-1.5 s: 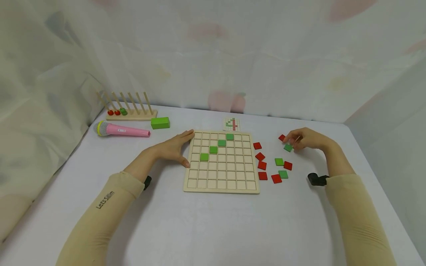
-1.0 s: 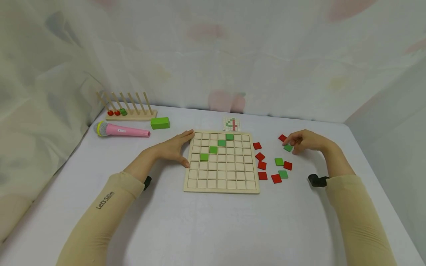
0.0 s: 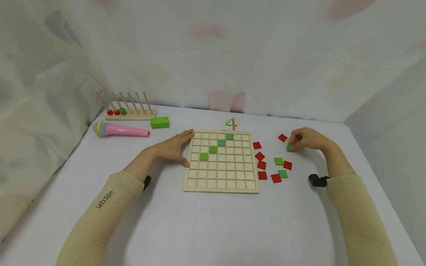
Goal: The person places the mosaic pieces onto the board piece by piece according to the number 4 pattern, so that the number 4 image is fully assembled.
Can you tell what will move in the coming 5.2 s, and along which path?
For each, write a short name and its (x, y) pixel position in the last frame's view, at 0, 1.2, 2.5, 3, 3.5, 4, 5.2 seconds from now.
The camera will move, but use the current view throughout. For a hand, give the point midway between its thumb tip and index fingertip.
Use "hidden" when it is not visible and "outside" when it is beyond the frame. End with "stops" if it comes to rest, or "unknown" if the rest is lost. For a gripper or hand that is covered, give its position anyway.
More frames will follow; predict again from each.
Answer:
dark green square tile: (290, 148) (253, 146) (208, 155) (203, 160) (203, 165) stops
right hand: (286, 148) (249, 145) (203, 155) (198, 158) (198, 163) (198, 163) (220, 144)

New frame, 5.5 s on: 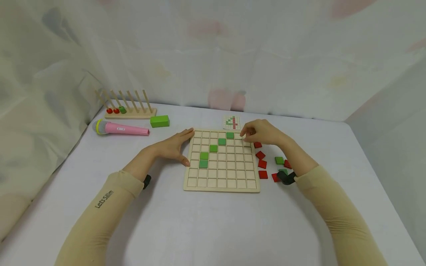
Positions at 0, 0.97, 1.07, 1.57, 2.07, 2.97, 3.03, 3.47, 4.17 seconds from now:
light green square tile: (280, 160) (280, 160) (280, 160) (280, 160) (280, 160) (281, 158) (280, 158) (267, 151) (243, 155)
right hand: (239, 139) (275, 155) (276, 156) (276, 160) (276, 160) (277, 157) (276, 157) (263, 151) (238, 155)

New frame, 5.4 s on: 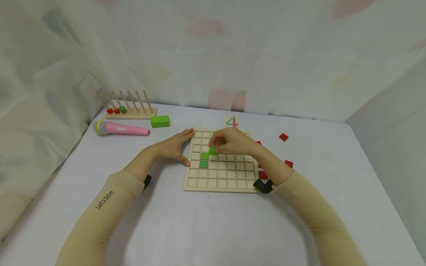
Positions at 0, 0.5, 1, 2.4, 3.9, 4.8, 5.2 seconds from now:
light green square tile: (212, 151) (213, 159) (213, 165) stops
right hand: (207, 150) (208, 156) (208, 162) (211, 157) (273, 163) (279, 174) (280, 175)

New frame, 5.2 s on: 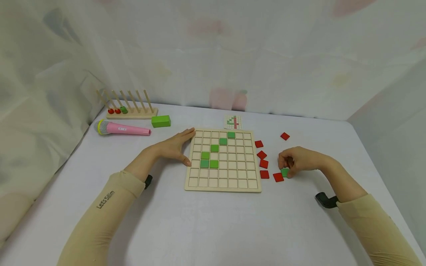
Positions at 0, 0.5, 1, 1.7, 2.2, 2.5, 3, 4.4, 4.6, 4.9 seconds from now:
dark green square tile: (285, 173) (284, 171) (268, 161) (239, 157) (226, 155) (222, 156) (223, 163) stops
right hand: (281, 174) (281, 171) (266, 162) (236, 158) (221, 155) (217, 155) (217, 161) (218, 163) (219, 160) (228, 149)

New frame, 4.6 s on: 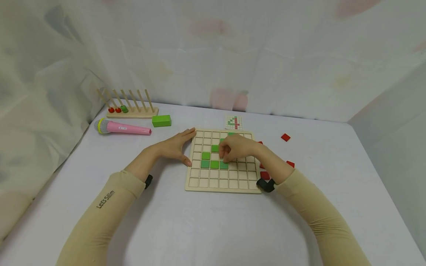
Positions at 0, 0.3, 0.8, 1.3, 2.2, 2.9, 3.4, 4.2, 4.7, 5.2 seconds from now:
red square tile: (286, 137) (286, 137) (286, 137) (286, 137) (286, 137) (287, 138) (288, 138) (265, 134) (249, 134) (238, 135)
right hand: (219, 160) (228, 149) (252, 133) (271, 130) (282, 136) (283, 139) (284, 138) (262, 132) (245, 132) (233, 133)

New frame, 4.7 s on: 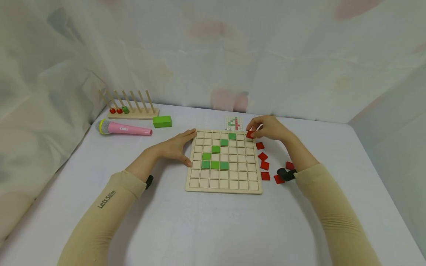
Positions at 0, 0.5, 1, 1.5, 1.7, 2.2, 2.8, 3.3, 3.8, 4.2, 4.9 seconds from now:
red square tile: (250, 134) (239, 136) (234, 139) (232, 142) stops
right hand: (246, 133) (234, 134) (229, 137) (228, 140) (228, 140) (228, 141) (237, 136) (250, 136) (257, 141) (257, 143) (256, 145)

